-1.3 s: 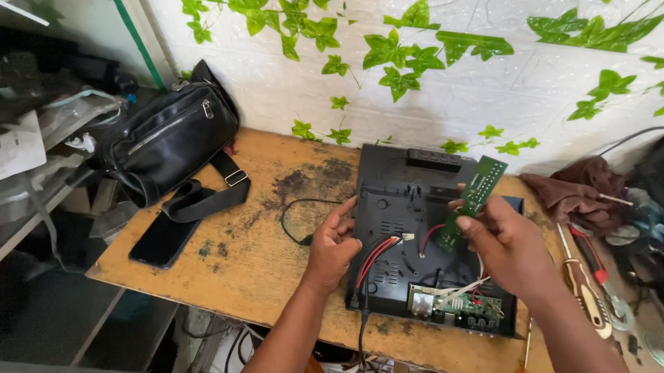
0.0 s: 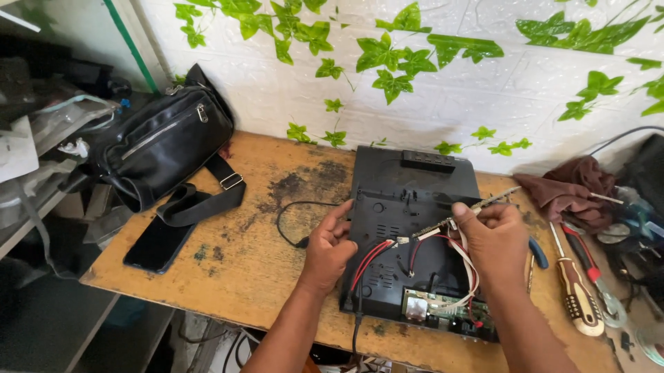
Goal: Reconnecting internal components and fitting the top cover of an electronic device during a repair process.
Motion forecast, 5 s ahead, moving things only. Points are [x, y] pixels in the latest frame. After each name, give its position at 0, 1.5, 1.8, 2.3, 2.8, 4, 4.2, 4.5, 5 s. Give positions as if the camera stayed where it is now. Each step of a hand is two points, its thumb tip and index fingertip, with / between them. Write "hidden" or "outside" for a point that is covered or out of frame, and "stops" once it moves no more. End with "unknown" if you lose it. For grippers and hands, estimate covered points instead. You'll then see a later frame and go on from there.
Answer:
narrow brown and green display circuit board: [469, 212] [443, 201] [441, 200] [442, 205] [440, 215] stops
left hand: [353, 247]/[351, 202] [354, 240]/[353, 201] [355, 238]/[353, 201] [355, 239]/[352, 202] [347, 247]/[349, 205] [392, 218]/[393, 212] [392, 215]/[394, 207] [391, 210]/[394, 201] [388, 212]/[392, 199]
right hand: [466, 208]/[487, 216] [459, 205]/[464, 203] [456, 206]/[460, 201] [452, 210]/[458, 198] [448, 218]/[461, 212] [484, 227]/[475, 219] [482, 228]/[477, 219] stops

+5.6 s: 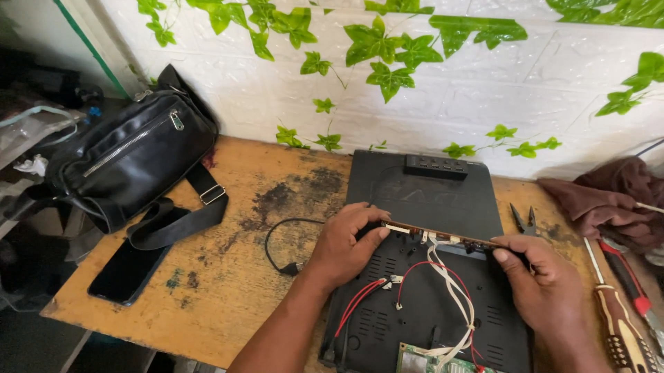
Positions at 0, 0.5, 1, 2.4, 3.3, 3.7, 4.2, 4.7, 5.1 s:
right hand: [500, 254]/[496, 243] [499, 254]/[500, 239] [496, 247]/[500, 240] [482, 265]/[480, 233] [477, 256]/[479, 233] [487, 249]/[487, 230] [492, 250]/[487, 236] [493, 251]/[487, 238] [490, 252]/[486, 242]

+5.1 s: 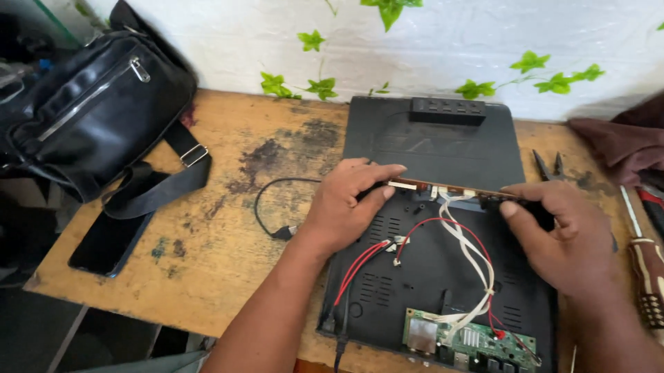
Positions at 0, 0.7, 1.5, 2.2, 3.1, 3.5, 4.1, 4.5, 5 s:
left hand: [387, 190]/[399, 168] [389, 181]/[392, 163] [390, 181]/[394, 159] [388, 175]/[394, 160] [388, 179]/[395, 168] [388, 180]/[394, 170] [387, 183]/[397, 166] [381, 193]/[400, 164] [391, 190]/[399, 173]
right hand: [511, 205]/[507, 194] [518, 197]/[512, 180] [517, 200]/[516, 186] [517, 201]/[512, 188] [518, 200]/[513, 186] [513, 198]/[508, 186] [521, 197]/[515, 185] [515, 201]/[512, 186] [522, 200]/[519, 196]

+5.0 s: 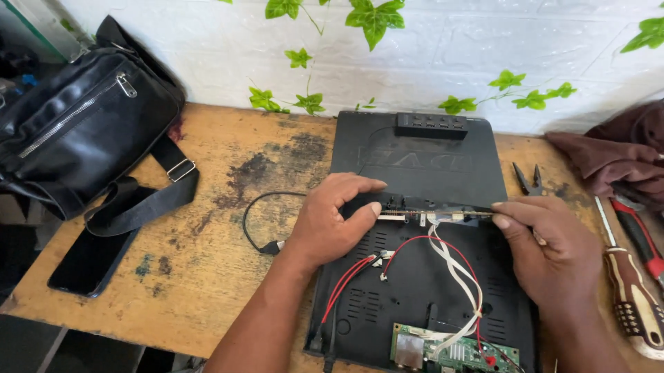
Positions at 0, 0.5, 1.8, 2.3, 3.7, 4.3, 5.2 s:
narrow brown and green display circuit board: [435, 216] [432, 222] [426, 219] [427, 219] [419, 226] [425, 227] [435, 230]
left hand: [375, 206]/[383, 188] [375, 207]/[381, 202] [376, 218]/[377, 198] [377, 218]/[378, 202] [376, 226]/[379, 208] [382, 231]/[383, 203] [348, 201]/[349, 190]
right hand: [501, 214]/[498, 210] [492, 228]/[485, 226] [472, 239]/[478, 218] [471, 248]/[477, 214] [475, 241]/[468, 226] [473, 240]/[472, 219] [538, 283]/[545, 259]

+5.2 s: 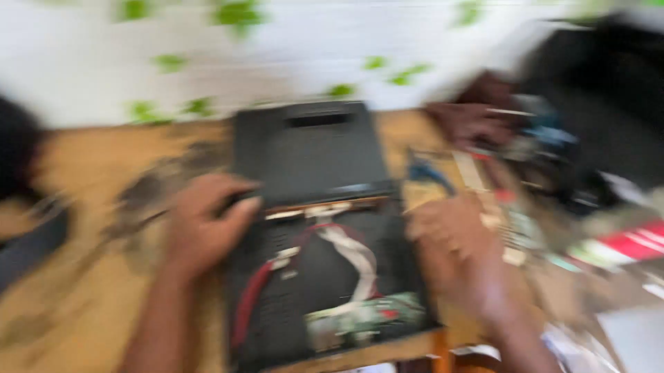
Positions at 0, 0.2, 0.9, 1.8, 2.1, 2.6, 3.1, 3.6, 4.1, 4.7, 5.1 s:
left hand: [255, 202]/[255, 191] [236, 199]/[239, 188] [189, 227]/[191, 216] [188, 245]/[194, 237] [236, 292]/[244, 273] [350, 305]/[357, 299] [365, 311]/[355, 296] [357, 318]/[352, 303] [347, 317]/[347, 314] stops
right hand: [426, 238]/[427, 216] [478, 314]/[468, 294] [546, 274]/[545, 261] [561, 271]/[559, 264] [560, 262]/[559, 259] [570, 272]/[568, 264] [567, 275]/[564, 268] [566, 276]/[565, 267] [571, 273]/[566, 260] [552, 274]/[548, 255] [555, 274]/[554, 261]

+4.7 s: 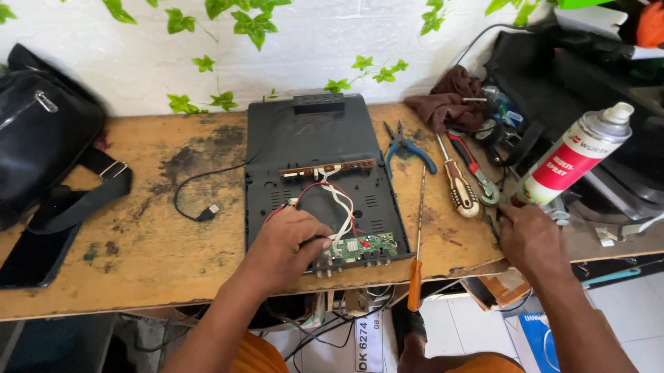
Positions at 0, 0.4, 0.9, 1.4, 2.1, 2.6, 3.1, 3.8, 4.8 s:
left hand: [328, 240]/[331, 239] [328, 241]/[331, 238] [333, 240]/[335, 235] [305, 231]/[306, 224] [313, 235]/[318, 218] [322, 254]/[338, 248] [320, 270]/[328, 256] [325, 242]/[322, 248] [312, 265]/[322, 254]
right hand: [501, 220]/[501, 207] [503, 220]/[505, 211] [520, 218]/[526, 216] [385, 210]/[388, 211] [380, 204]/[384, 205] [348, 211]/[353, 214] [338, 222]/[343, 230] [340, 225]/[346, 234] [346, 221]/[353, 228]

